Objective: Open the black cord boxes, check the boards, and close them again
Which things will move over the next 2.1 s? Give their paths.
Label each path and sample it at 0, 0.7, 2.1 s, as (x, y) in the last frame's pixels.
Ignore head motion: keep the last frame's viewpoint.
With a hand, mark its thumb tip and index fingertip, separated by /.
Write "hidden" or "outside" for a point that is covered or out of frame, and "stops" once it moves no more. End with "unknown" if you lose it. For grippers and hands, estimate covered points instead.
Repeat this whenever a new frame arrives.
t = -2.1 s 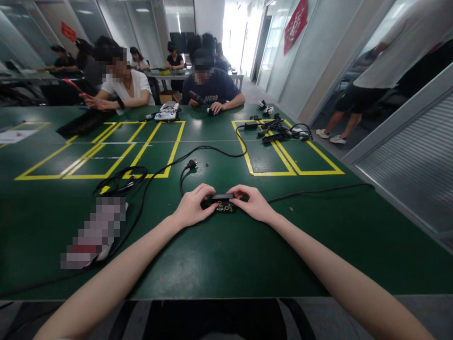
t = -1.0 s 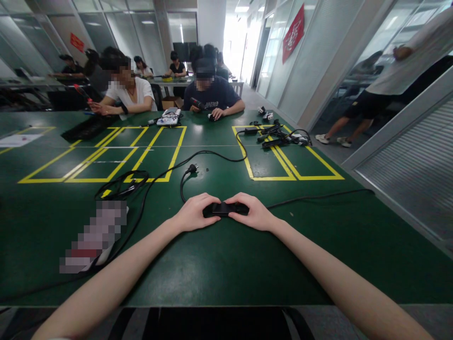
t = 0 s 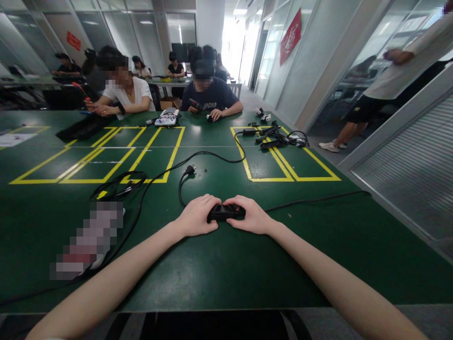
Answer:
left hand: (212, 220)/(220, 209) (211, 215)/(219, 209) (222, 217)/(223, 207)

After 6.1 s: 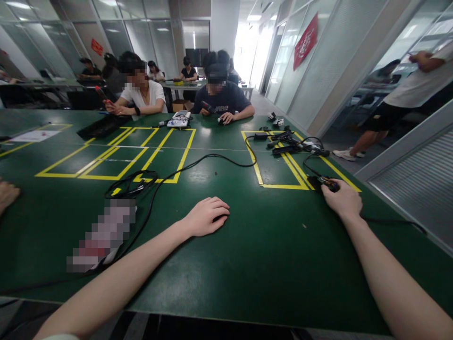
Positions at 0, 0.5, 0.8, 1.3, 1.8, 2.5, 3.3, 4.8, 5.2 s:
black cord box with circuit board and power cord: (326, 184) (269, 196) (227, 228) (231, 219) (231, 218) (231, 217) (230, 212) (230, 217) (230, 217)
left hand: (227, 218)/(229, 218) (227, 217)/(234, 211) (229, 231)/(224, 226) (229, 224)/(232, 210) (229, 223)/(235, 208) (225, 212)/(226, 215) (222, 206)/(222, 208) (219, 215)/(220, 215) (226, 230)/(220, 217)
right hand: (322, 184)/(326, 181) (269, 199)/(269, 191) (233, 236)/(223, 227) (235, 223)/(227, 215) (234, 222)/(227, 216) (231, 223)/(229, 213) (244, 214)/(241, 212) (240, 223)/(240, 220) (238, 221)/(239, 218)

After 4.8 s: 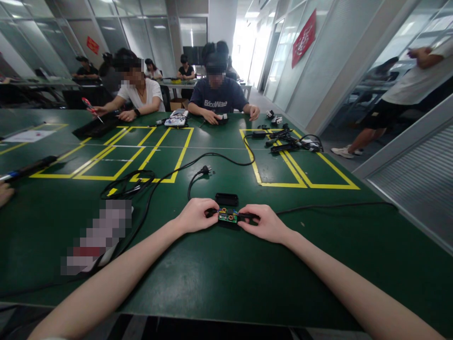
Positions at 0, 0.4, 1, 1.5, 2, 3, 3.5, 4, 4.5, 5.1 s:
black cord box lid: (227, 199) (227, 199) (227, 199) (227, 199) (227, 199) (228, 202) (228, 204) (228, 208) (227, 213) (227, 213)
left hand: (216, 215)/(218, 214) (223, 230)/(217, 217) (223, 223)/(214, 218) (212, 214)/(216, 216) (214, 213)/(214, 218) (220, 207)/(221, 198) (218, 207)/(221, 198) (216, 211)/(221, 208) (221, 226)/(220, 213) (222, 223)/(225, 210)
right hand: (238, 222)/(237, 219) (236, 220)/(237, 218) (238, 218)/(236, 218) (239, 213)/(238, 214) (239, 214)/(236, 217) (239, 204)/(234, 199) (239, 208)/(235, 199) (238, 214)/(234, 209) (238, 224)/(237, 218) (233, 225)/(230, 216)

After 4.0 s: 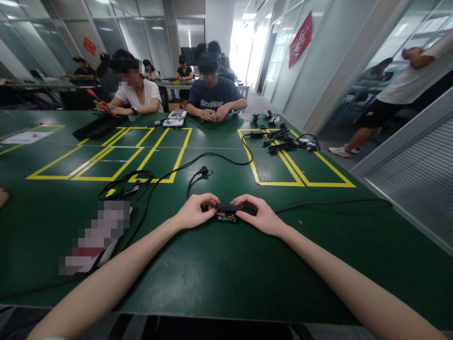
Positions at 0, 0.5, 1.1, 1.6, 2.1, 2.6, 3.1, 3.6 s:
left hand: (215, 210)/(219, 207) (220, 225)/(219, 212) (221, 222)/(224, 209) (220, 216)/(225, 209) (225, 221)/(224, 213) (228, 223)/(225, 214) (228, 224)/(225, 215) (228, 223)/(227, 211)
right hand: (236, 213)/(233, 208) (237, 223)/(235, 217) (232, 223)/(228, 215) (229, 225)/(224, 209) (231, 221)/(226, 213) stops

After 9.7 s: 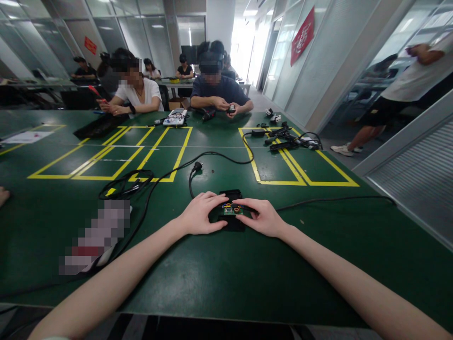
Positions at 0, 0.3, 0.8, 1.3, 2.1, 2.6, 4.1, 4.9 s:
left hand: (225, 224)/(230, 200) (223, 212)/(225, 207) (220, 205)/(221, 206) (219, 205)/(220, 205) (219, 203)/(218, 205) (218, 203)/(218, 203) (211, 212)/(214, 212) (215, 211)/(219, 210)
right hand: (237, 216)/(230, 204) (236, 215)/(230, 198) (237, 218)/(228, 204) (235, 209)/(230, 202) (229, 227)/(230, 218) (241, 206)/(240, 205) (245, 214)/(241, 215) (243, 215)/(240, 210)

